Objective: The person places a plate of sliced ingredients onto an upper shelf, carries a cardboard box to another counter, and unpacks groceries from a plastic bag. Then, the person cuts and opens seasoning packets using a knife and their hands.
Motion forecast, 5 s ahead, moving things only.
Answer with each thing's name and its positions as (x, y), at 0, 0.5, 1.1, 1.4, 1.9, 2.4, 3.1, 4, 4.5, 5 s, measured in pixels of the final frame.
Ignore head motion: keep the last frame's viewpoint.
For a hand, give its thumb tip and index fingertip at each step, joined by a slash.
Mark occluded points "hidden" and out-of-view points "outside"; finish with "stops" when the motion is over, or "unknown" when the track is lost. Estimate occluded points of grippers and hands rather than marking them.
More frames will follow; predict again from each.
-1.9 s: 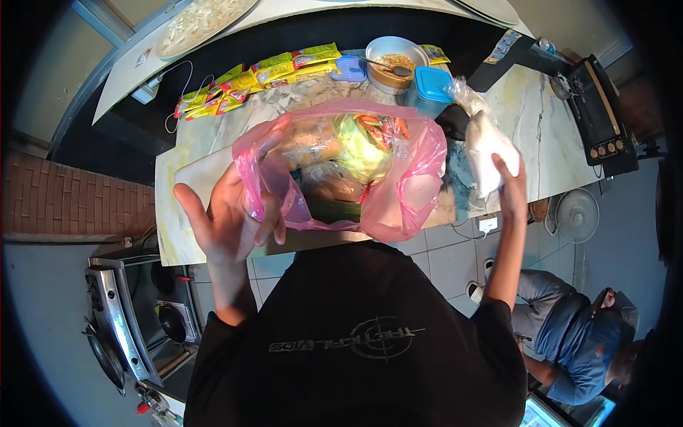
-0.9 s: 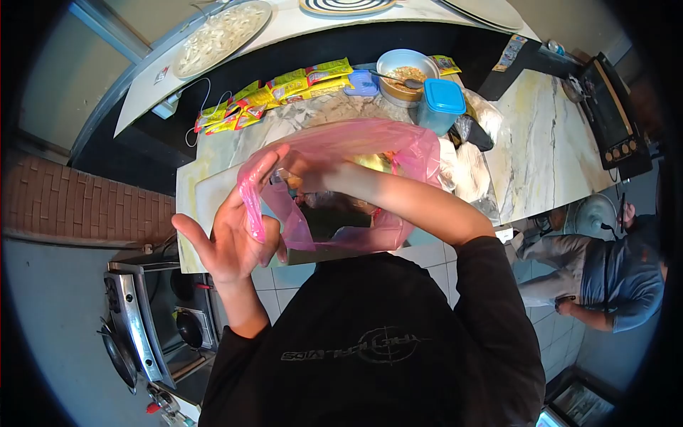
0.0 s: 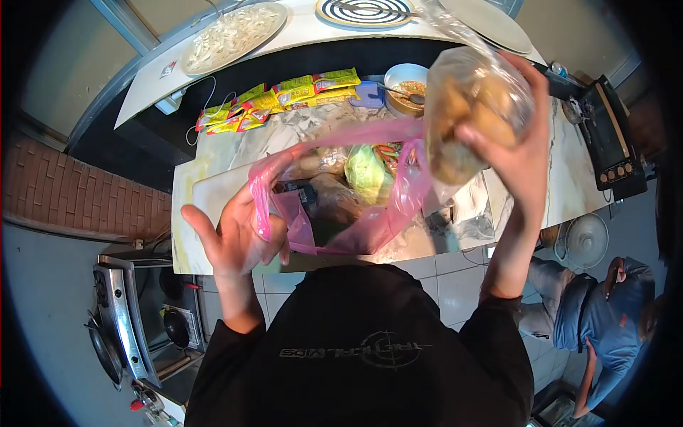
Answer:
pink plastic grocery bag: (341, 187) (351, 192) (346, 192) (344, 193) (350, 194) (348, 198) (327, 208) stops
clear bag of brown food pieces: (476, 115) (460, 55) (356, 120) (356, 119) (356, 119) (356, 119) (356, 119) hidden hidden hidden
strip of green seasoning packets: hidden hidden hidden hidden hidden (328, 191) (299, 333) outside outside outside
left hand: (170, 208)/(286, 154) (163, 236)/(275, 176) (145, 284)/(271, 192) (149, 281)/(275, 192) (153, 272)/(281, 166) (169, 240)/(268, 172) (235, 336)/(246, 292) outside outside outside
right hand: (457, 125)/(503, 55) (447, 51)/(478, 14) (364, 127)/(353, 98) (364, 115)/(352, 93) (310, 158)/(297, 153) (344, 166)/(339, 156) (339, 298)/(330, 268) outside outside outside

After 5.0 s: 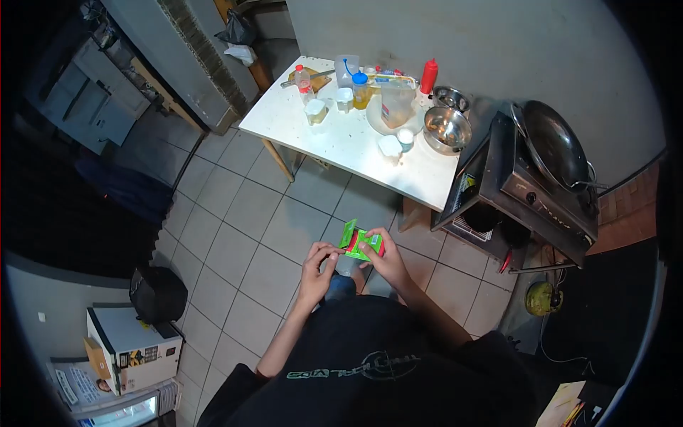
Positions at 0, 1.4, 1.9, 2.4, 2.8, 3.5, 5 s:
strip of green seasoning packets: (361, 242) (342, 113) (341, 107) (340, 102) stops
small clear container with white flip lid: (345, 99) (345, 99) (345, 99) (342, 97) (340, 101) (338, 112) (328, 86)
left hand: (335, 253)/(341, 251) (299, 108)/(296, 111) (287, 110)/(289, 115) (286, 116)/(289, 123) (286, 117)/(289, 123) (297, 109)/(299, 112) (328, 105)/(335, 84)
right hand: (360, 241)/(364, 233) (349, 139)/(362, 128) (338, 108)/(340, 93) (335, 103)/(343, 95) (334, 106)/(341, 94) (333, 120)/(341, 105) (338, 92)/(350, 78)

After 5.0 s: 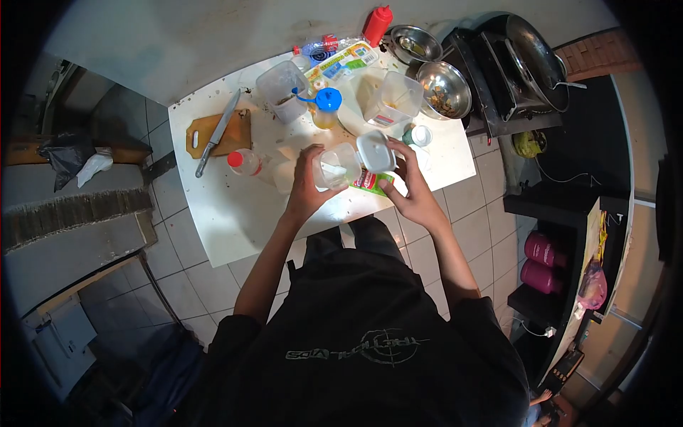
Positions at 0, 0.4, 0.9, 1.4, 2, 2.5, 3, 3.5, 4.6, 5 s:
strip of green seasoning packets: (372, 181) (368, 179) (387, 191) (416, 193) (418, 190) (433, 176) (436, 182) (431, 179) (491, 214) (472, 248)
small clear container with white flip lid: (336, 168) (344, 162) (333, 166) (347, 167) (362, 170) stops
left hand: (345, 186)/(326, 148) (352, 176)/(326, 152) (350, 171)/(317, 163) (359, 180)/(329, 166) (406, 195)/(401, 183) (404, 176)/(402, 164) (428, 188)/(425, 175) (396, 191)/(393, 176) (481, 221)/(473, 215) (476, 223)/(462, 228)
right hand: (382, 181)/(384, 149) (377, 188)/(381, 160) (395, 209)/(403, 183) (426, 212)/(427, 186) (434, 210)/(441, 173) (466, 189)/(472, 159) (460, 187)/(466, 170) (475, 179)/(469, 166) (505, 189)/(523, 152) (488, 222)/(485, 215)

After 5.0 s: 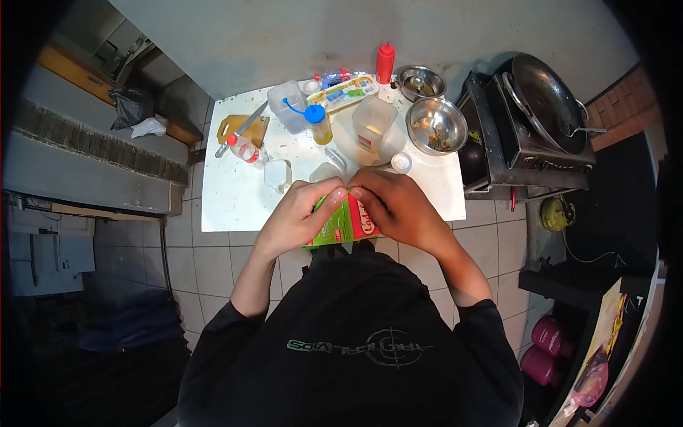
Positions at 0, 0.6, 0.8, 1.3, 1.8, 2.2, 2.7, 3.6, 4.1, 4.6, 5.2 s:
strip of green seasoning packets: (344, 220) (307, 211) (357, 218) (362, 213) (356, 221) (353, 225) (318, 208) (358, 215) (360, 208) (364, 219) (350, 229)
single green seasoning packet: hidden hidden hidden hidden hidden hidden hidden hidden hidden (288, 188) (317, 229)
left hand: (345, 190)/(339, 199) (294, 157)/(298, 168) (340, 168)/(337, 171) (342, 197)/(336, 199) (354, 200)/(350, 199) (351, 199)/(350, 199) (309, 171)/(313, 179) (339, 197)/(336, 199) (345, 184)/(349, 172) (284, 165)/(285, 170) (316, 212)/(317, 209)
right hand: (357, 190)/(358, 184) (385, 191)/(388, 193) (346, 201)/(349, 203) (386, 186)/(391, 177) (368, 210)/(368, 202) (362, 210)/(362, 203) (381, 206)/(389, 207) (376, 180)/(382, 173) (360, 197)/(363, 187) (349, 203)/(351, 198) (333, 211)/(335, 219)

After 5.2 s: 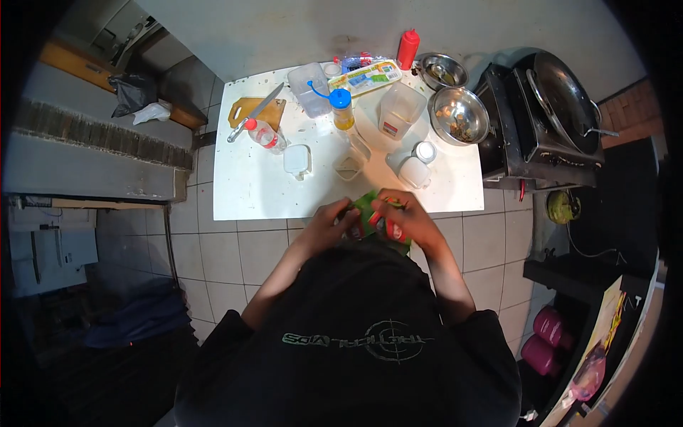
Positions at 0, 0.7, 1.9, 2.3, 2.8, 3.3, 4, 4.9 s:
strip of green seasoning packets: (390, 222) (331, 222) (363, 197) (396, 254) (471, 345) (505, 357) (573, 356) (602, 319)
single green seasoning packet: (353, 222) (300, 214) (294, 190) (345, 200) (500, 287) (544, 291) (604, 310) (608, 312)
small clear container with white flip lid: (348, 165) (348, 165) (352, 166) (400, 218) (502, 334) (534, 347) (592, 343) (611, 309)
left hand: (354, 204)/(352, 200) (309, 199)/(311, 201) (313, 169)/(315, 173) (368, 185)/(363, 198) (510, 283)/(510, 288) (553, 292)/(546, 295) (608, 307)/(610, 306) (611, 308)/(611, 307)
right hand: (373, 203)/(373, 212) (316, 207)/(320, 199) (359, 171)/(369, 177) (411, 225)/(412, 231) (501, 342)/(493, 342) (530, 355)/(523, 354) (590, 349)/(585, 350) (612, 313)/(610, 312)

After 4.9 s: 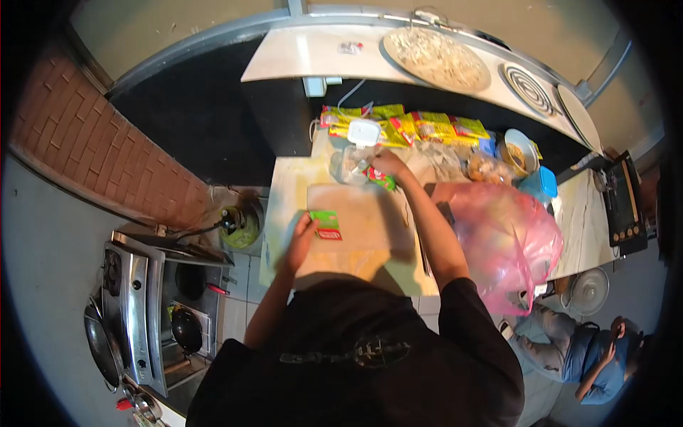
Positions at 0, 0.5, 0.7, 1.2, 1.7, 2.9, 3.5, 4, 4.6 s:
strip of green seasoning packets: (381, 178) (365, 185) (384, 180) (372, 174) (380, 176) stops
single green seasoning packet: (326, 224) (318, 223) (307, 222) (316, 207) (329, 222) (340, 245) (328, 236) (325, 228) (328, 224)
small clear container with white flip lid: (356, 163) (338, 165) stops
left hand: (316, 217)/(320, 209) (311, 214)/(314, 213) (302, 214)/(304, 214) (309, 197)/(310, 196) (319, 205)/(320, 202) (335, 238)/(330, 233) (322, 226)/(315, 223) (330, 225)/(330, 223) (327, 221)/(328, 220)
right hand: (366, 157)/(367, 157) (350, 155)/(360, 164) (378, 146)/(386, 161) (373, 147)/(378, 143) (340, 217)/(350, 216) (352, 233)/(356, 234) (343, 221)/(346, 219) (339, 227)/(339, 219) (337, 209)/(344, 211)

